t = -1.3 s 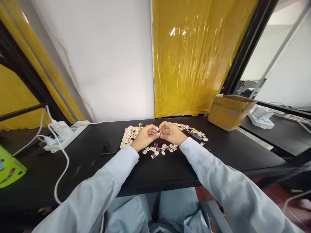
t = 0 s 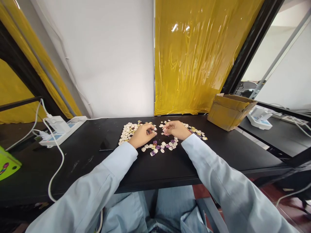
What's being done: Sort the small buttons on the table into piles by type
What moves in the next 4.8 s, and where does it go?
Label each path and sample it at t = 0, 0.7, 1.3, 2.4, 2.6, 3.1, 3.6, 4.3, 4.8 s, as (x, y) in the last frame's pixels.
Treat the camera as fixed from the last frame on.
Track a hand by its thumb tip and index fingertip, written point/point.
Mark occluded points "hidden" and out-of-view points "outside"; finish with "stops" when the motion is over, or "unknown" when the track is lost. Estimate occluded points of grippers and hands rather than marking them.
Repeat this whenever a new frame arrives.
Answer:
small white button: hidden hidden hidden (157, 131) (157, 131) (149, 125) hidden hidden hidden
left hand: (157, 134)/(156, 132) (157, 133)/(157, 134) (153, 139)/(160, 137) (160, 135)/(158, 134) (160, 134)/(158, 134) (153, 127)/(151, 128) (152, 132)/(153, 129) (158, 133)/(159, 131) (159, 131)/(158, 129)
right hand: (162, 133)/(163, 130) (160, 133)/(161, 132) (162, 135)/(160, 134) (159, 135)/(160, 136) (160, 135)/(161, 136) (165, 134)/(165, 135) (162, 143)/(161, 141) (160, 136)/(159, 135) (162, 137)/(163, 131)

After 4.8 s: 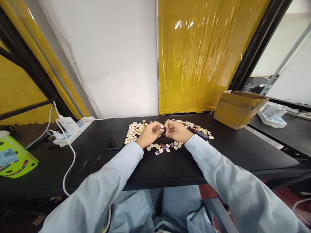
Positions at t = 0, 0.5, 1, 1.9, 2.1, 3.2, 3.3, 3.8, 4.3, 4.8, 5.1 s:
white and purple button: hidden hidden hidden hidden hidden (162, 144) (162, 144) (163, 129) (164, 128) hidden hidden
left hand: (164, 130)/(163, 128) (159, 133)/(162, 131) (158, 136)/(164, 136) (165, 134)/(165, 130) (164, 133)/(164, 128) (158, 132)/(160, 132) (158, 132)/(160, 132) (162, 135)/(165, 131) (164, 132)/(166, 130) (156, 131)/(159, 130) (157, 131)/(159, 130)
right hand: (167, 136)/(167, 130) (170, 132)/(170, 129) (166, 144)/(168, 143) (165, 134)/(164, 132) (165, 135)/(166, 131) (163, 145)/(161, 142) (163, 145)/(162, 143) (165, 135)/(163, 134) (165, 132)/(169, 131) (171, 133)/(172, 130) (170, 145)/(167, 141)

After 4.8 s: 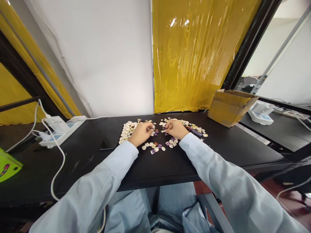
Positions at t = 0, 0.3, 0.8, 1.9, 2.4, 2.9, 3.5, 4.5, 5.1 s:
purple shell button: (160, 146) (160, 146) (160, 146) (160, 146) (159, 146) (157, 133) hidden hidden hidden
left hand: (152, 130)/(154, 129) (153, 130)/(154, 129) (153, 130)/(155, 130) (155, 129)/(155, 130) (153, 129)/(154, 128) (157, 130)/(158, 128) (155, 128)/(155, 127) (159, 133)/(159, 126) (151, 129)/(153, 127)
right hand: (167, 132)/(167, 129) (165, 144)/(162, 140) (165, 141)/(165, 139) (167, 131)/(167, 132) (158, 146)/(159, 145) (159, 137)/(160, 135) (165, 129)/(165, 129) (160, 132)/(157, 130) (165, 131)/(166, 130)

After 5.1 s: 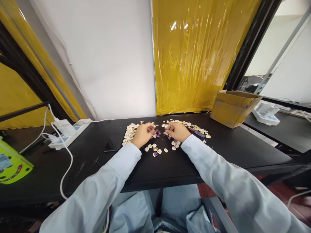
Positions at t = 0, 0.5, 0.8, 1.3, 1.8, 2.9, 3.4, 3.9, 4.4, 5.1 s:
white oval button: (166, 150) (166, 150) (166, 150) (166, 150) (165, 151) hidden (160, 130) (155, 130) hidden hidden
left hand: (154, 130)/(156, 128) (155, 130)/(156, 128) (160, 133)/(162, 132) (157, 131)/(157, 129) (156, 131)/(158, 126) (158, 135)/(161, 137) (162, 132)/(162, 132) (155, 131)/(154, 133) (154, 131)/(154, 130) (163, 134)/(162, 133)
right hand: (167, 132)/(168, 132) (156, 144)/(156, 144) (160, 132)/(161, 132) (168, 131)/(168, 132) (165, 152)/(164, 149) (180, 135)/(180, 136) (162, 130)/(162, 130) (168, 129)/(167, 130) (177, 144)/(175, 140) (163, 134)/(162, 132)

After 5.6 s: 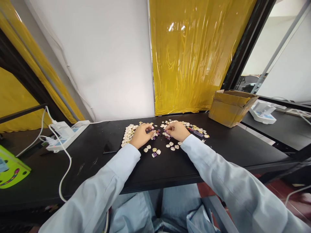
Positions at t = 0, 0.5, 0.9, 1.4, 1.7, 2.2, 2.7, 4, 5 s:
white shell button: (173, 149) (173, 149) (173, 149) (173, 149) (173, 149) (173, 149) (173, 149) (172, 149) (156, 132)
left hand: (154, 132)/(154, 130) (154, 131)/(156, 131) (158, 132)/(159, 131) (160, 132)/(159, 134) (159, 133)/(158, 135) (160, 134)/(159, 136) (155, 133)/(153, 134) (158, 138)/(158, 137) (158, 133)/(155, 135)
right hand: (168, 132)/(166, 132) (171, 146)/(171, 143) (163, 134)/(163, 132) (161, 131)/(162, 131) (161, 132)/(162, 133) (160, 134)/(163, 135) (167, 133)/(170, 134) (174, 152)/(173, 148) (166, 133)/(168, 133)

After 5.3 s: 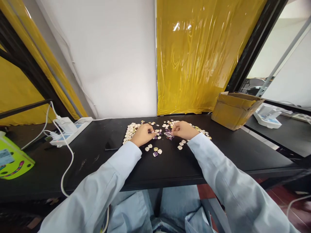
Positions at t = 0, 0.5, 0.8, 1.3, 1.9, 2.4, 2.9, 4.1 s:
left hand: (157, 133)/(153, 135) (158, 133)/(157, 133) (158, 133)/(157, 133) (159, 133)/(158, 133) (160, 130)/(159, 133) (157, 131)/(156, 133) stops
right hand: (171, 135)/(173, 134) (181, 145)/(180, 145) (182, 147)/(179, 143) (173, 139)/(175, 138) (165, 134)/(168, 133) (177, 138)/(178, 135) (180, 141)/(182, 139) (181, 146)/(181, 141)

